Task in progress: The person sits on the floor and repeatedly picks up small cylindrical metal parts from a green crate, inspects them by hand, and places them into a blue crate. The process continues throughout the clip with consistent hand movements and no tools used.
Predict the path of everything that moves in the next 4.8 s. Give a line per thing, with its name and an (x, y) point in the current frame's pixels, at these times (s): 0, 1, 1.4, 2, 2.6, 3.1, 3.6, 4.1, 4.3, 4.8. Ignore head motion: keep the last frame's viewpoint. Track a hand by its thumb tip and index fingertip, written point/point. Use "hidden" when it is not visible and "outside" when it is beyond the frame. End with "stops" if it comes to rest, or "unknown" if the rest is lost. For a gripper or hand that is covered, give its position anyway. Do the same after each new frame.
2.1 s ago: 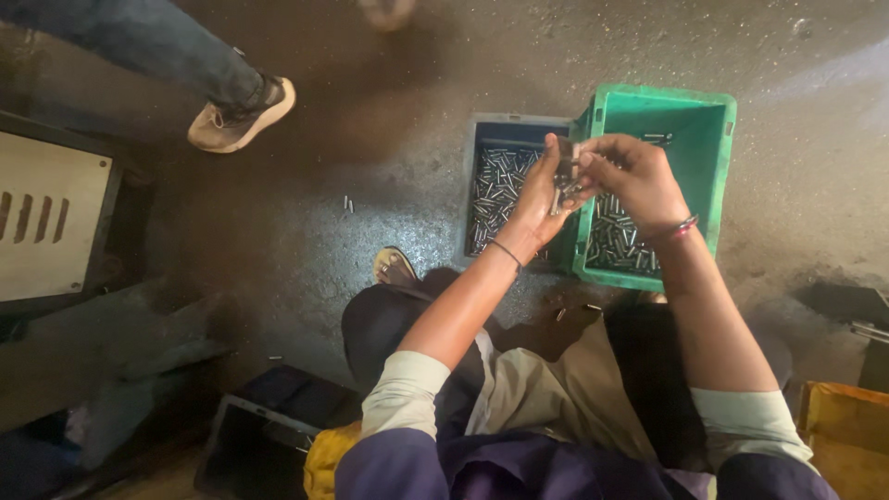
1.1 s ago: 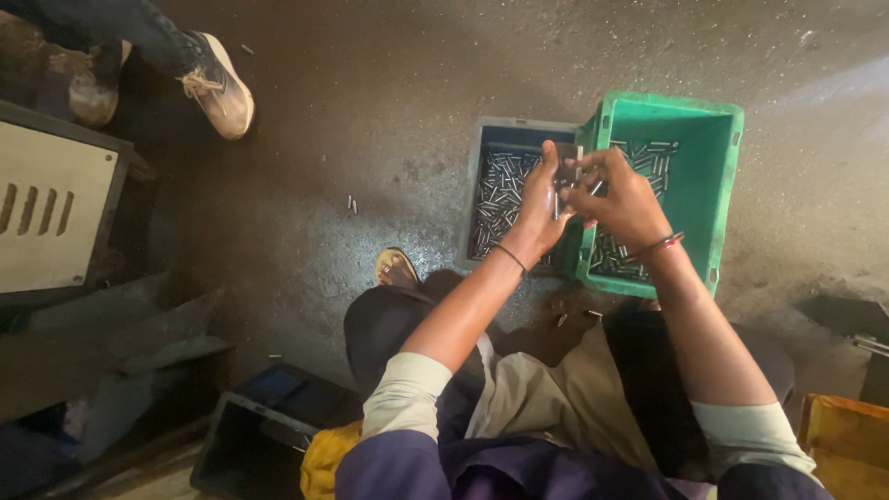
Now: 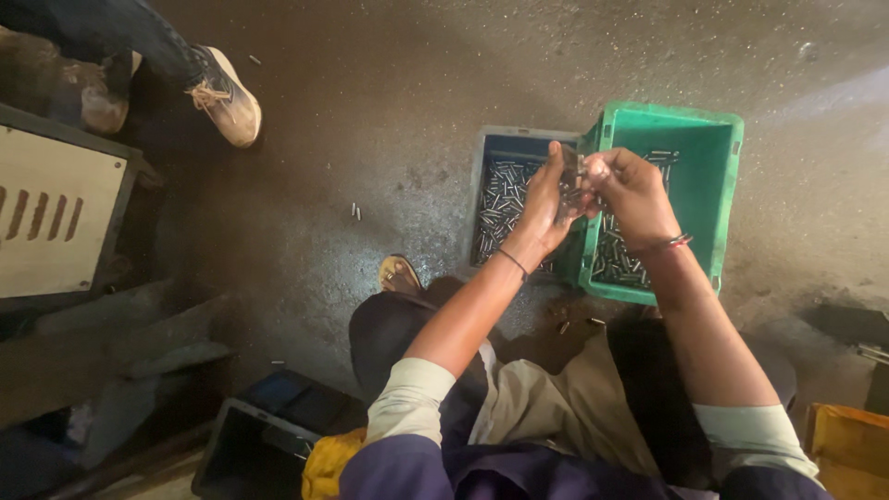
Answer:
small metal gauge block: (571, 161) (540, 139) (548, 147) (555, 159) (547, 159) (558, 164) (541, 160) (554, 161) stops
first handful of metal pins: (567, 203) (548, 168) (553, 176) (561, 193) (554, 193) (561, 198) (550, 194) stops
left hand: (554, 145)/(586, 162) (516, 143)/(543, 152) (524, 145)/(552, 155) (532, 141)/(561, 161) (525, 142)/(553, 162) (541, 144)/(564, 168) (518, 137)/(540, 162) (531, 143)/(561, 165) (537, 142)/(566, 165) (532, 143)/(557, 169)
right hand: (593, 162)/(585, 168) (546, 204)/(553, 176) (549, 208)/(554, 189) (592, 165)/(587, 154) (589, 168)/(580, 159) (578, 177)/(584, 157) (577, 191)/(578, 178) (578, 183)/(570, 156) (585, 174)/(581, 162) (588, 180)/(585, 174)

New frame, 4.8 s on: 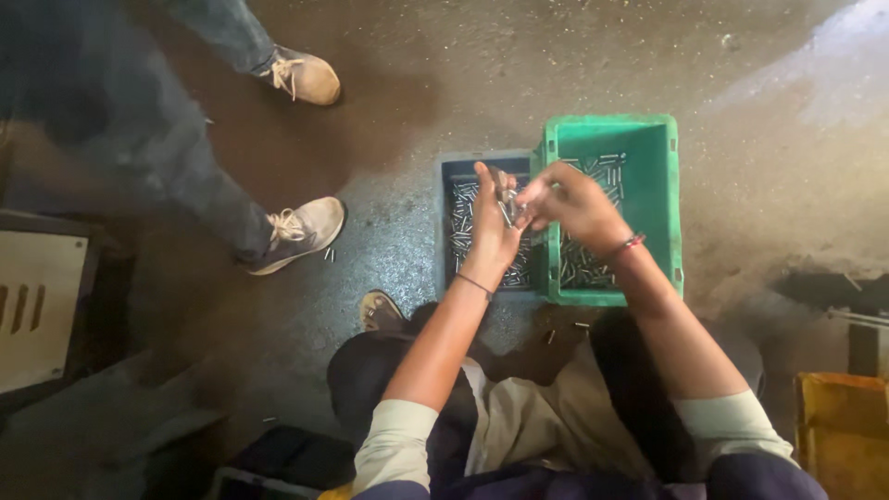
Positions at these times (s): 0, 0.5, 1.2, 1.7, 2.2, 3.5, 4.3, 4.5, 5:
right hand: (529, 196)/(527, 190) (542, 189)/(530, 184) (530, 192)/(530, 187) (525, 199)/(520, 185) (533, 174)/(532, 182) (541, 170)/(533, 192) (521, 203)/(514, 189) (519, 198)/(515, 192) (512, 196)/(519, 174)

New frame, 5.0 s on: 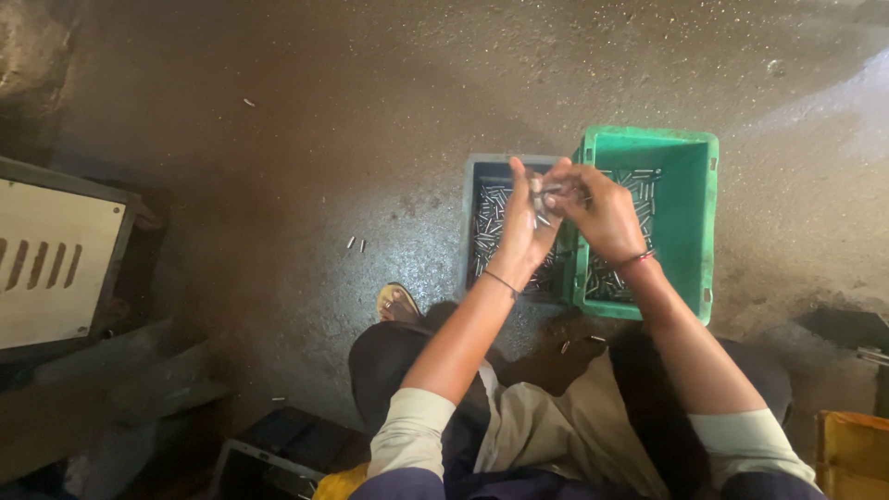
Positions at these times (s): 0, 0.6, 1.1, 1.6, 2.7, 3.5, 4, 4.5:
left hand: (512, 158)/(536, 185) (517, 163)/(545, 185) (514, 167)/(553, 178) (522, 166)/(555, 176) (499, 162)/(528, 186) (517, 166)/(554, 178) (516, 173)/(547, 188) (507, 163)/(538, 178)

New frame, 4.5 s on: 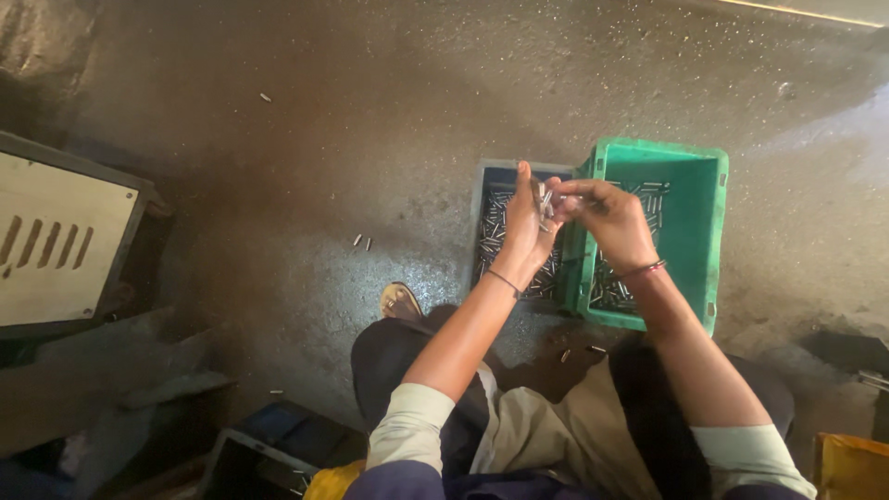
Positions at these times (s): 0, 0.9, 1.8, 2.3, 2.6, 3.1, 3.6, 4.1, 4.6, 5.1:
small metal gauge block: (538, 190) (532, 186) (546, 194) (539, 191) (514, 187) (537, 190) (547, 192) (536, 190) stops
first handful of metal pins: (546, 212) (542, 207) (553, 215) (548, 208) (532, 199) (552, 199) (552, 207) (548, 203) (547, 213) (543, 208)
left hand: (519, 167)/(549, 183) (511, 165)/(537, 184) (526, 172)/(550, 193) (521, 174)/(545, 196) (492, 169)/(529, 178) (518, 162)/(568, 170) (533, 167)/(564, 181) (518, 167)/(564, 177) (521, 170)/(558, 187) (517, 167)/(571, 174)
right hand: (565, 205)/(560, 189) (575, 204)/(563, 208) (565, 212)/(558, 197) (565, 212)/(555, 213) (563, 212)/(562, 200) (565, 208)/(565, 183) (564, 207)/(562, 200) (558, 209)/(567, 204) (561, 208)/(556, 198) (555, 211)/(563, 199)

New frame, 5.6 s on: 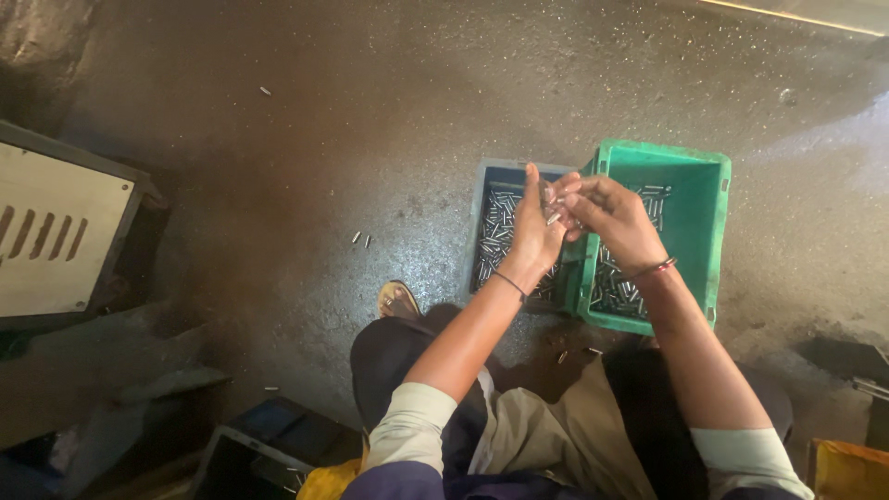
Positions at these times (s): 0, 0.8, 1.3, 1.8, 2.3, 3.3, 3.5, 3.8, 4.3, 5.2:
small metal gauge block: (545, 192) (544, 190) (547, 193) (522, 180) (537, 188) (548, 195) (547, 194) (547, 194) (549, 199) (555, 198)
left hand: (527, 167)/(574, 180) (525, 163)/(577, 173) (531, 171)/(570, 185) (503, 164)/(538, 179) (511, 171)/(539, 188) (527, 182)/(550, 199) (525, 179)/(548, 198) (526, 179)/(548, 198) (529, 182)/(548, 200) (537, 182)/(560, 197)
right hand: (572, 201)/(567, 192) (572, 203)/(577, 211) (573, 204)/(573, 192) (572, 205)/(562, 200) (606, 199)/(612, 183) (586, 271)/(583, 256) (591, 286)/(592, 267) (583, 295)/(581, 274) (578, 292)/(578, 265) (707, 202)/(672, 198)

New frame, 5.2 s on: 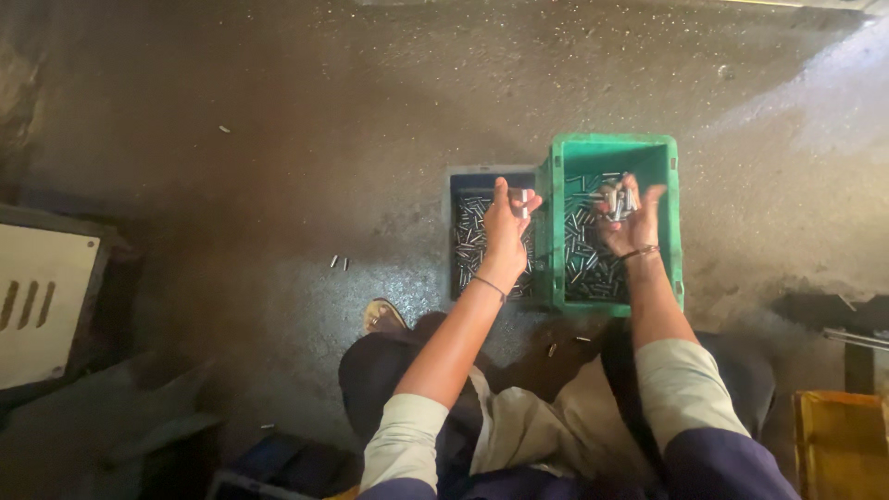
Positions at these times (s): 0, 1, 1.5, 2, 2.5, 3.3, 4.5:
small metal gauge block: (518, 199) (514, 184) (500, 180) (528, 187) (535, 194) (536, 195) (522, 188)
second handful of metal pins: (617, 201) (596, 191) (519, 218) (527, 225) (529, 230) (528, 228) (521, 222)
left hand: (499, 185)/(523, 196) (497, 190)/(519, 187) (486, 187)/(512, 182) (512, 191)/(537, 203) (517, 189)/(552, 208) (515, 185)/(542, 201) (501, 182)/(524, 194)
right hand: (659, 184)/(627, 184) (629, 166)/(612, 170) (539, 184)/(522, 199) (559, 200)/(549, 193) (555, 194)/(548, 191) (558, 197)/(548, 189) (569, 193)/(558, 177)

